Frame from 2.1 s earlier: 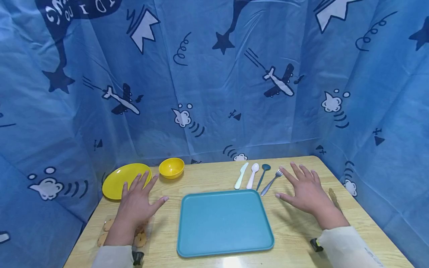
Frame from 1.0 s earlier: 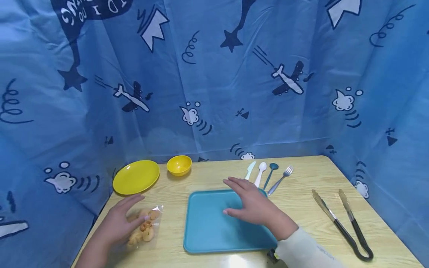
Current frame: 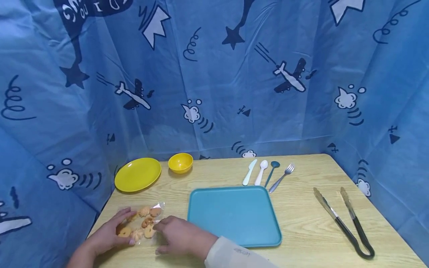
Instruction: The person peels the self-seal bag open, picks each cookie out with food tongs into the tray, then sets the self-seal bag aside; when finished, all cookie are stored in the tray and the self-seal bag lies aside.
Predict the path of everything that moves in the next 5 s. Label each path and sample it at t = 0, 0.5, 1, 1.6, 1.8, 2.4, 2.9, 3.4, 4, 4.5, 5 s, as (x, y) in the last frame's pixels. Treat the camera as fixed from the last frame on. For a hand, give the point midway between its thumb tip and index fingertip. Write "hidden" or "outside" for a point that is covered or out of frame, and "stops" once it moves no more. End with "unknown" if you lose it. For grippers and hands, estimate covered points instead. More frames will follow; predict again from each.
right hand: (158, 233) (150, 236) (154, 233) (162, 226) (164, 226) (159, 219) (162, 221) (167, 220) (161, 214) (164, 212) (166, 213)

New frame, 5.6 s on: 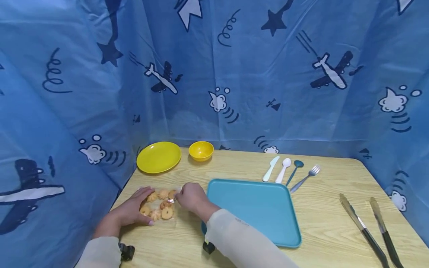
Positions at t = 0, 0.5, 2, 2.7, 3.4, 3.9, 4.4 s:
left hand: (159, 201) (159, 201) (159, 200) (160, 196) (159, 194) (160, 195) (159, 191)
right hand: (183, 194) (185, 194) (184, 209) stops

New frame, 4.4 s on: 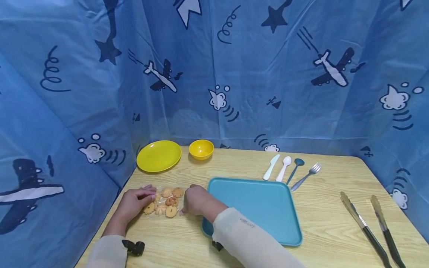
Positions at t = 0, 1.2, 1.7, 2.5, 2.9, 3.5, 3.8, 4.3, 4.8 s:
metal tongs with black handles: (375, 228) (375, 228) (375, 228) (375, 228) (375, 228) (299, 188) (259, 191) (216, 194) (207, 191)
right hand: (187, 206) (230, 185) (298, 186) (370, 216) (366, 225) (300, 189) (257, 190) (216, 194) (208, 191)

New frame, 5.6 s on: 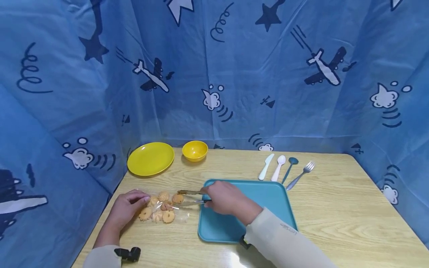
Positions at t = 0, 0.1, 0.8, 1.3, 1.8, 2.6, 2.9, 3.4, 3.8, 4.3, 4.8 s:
metal tongs with black handles: (204, 197) (204, 197) (237, 194) (243, 196) (220, 200) (195, 202) (201, 201) (195, 202) (200, 200) stops
round golden-brown cookie: (177, 199) (177, 199) (207, 191) (214, 193) (214, 192) hidden hidden hidden hidden hidden hidden
right hand: (203, 196) (203, 196) (233, 192) (239, 193) (219, 198) (196, 200) (200, 200) (196, 199) (200, 199) stops

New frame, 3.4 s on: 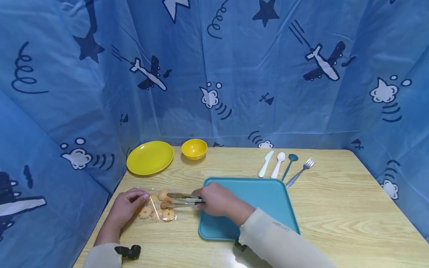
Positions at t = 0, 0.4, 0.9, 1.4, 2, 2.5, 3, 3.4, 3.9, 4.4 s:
metal tongs with black handles: (194, 200) (200, 199) (196, 200) (199, 199) (209, 196) (192, 198) (193, 199) (199, 202) stops
right hand: (195, 198) (200, 197) (198, 198) (199, 195) (208, 194) (193, 195) (192, 196) (199, 199) stops

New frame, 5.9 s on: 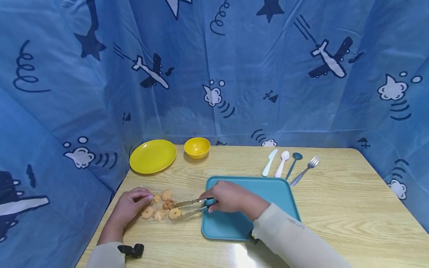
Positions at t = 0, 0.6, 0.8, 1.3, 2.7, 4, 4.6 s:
metal tongs with black handles: (203, 205) (227, 197) (249, 192) (263, 192) (202, 201) (279, 196) (230, 199)
pale ring-shaped cookie: (175, 214) (195, 201) (217, 192) (231, 189) hidden (231, 189) (231, 189)
brown pretzel-shaped cookie: (169, 205) (169, 205) (169, 205) (169, 205) (172, 204) (247, 190) (247, 190)
right hand: (204, 201) (225, 195) (245, 191) (258, 189) (202, 198) (275, 193) (228, 197)

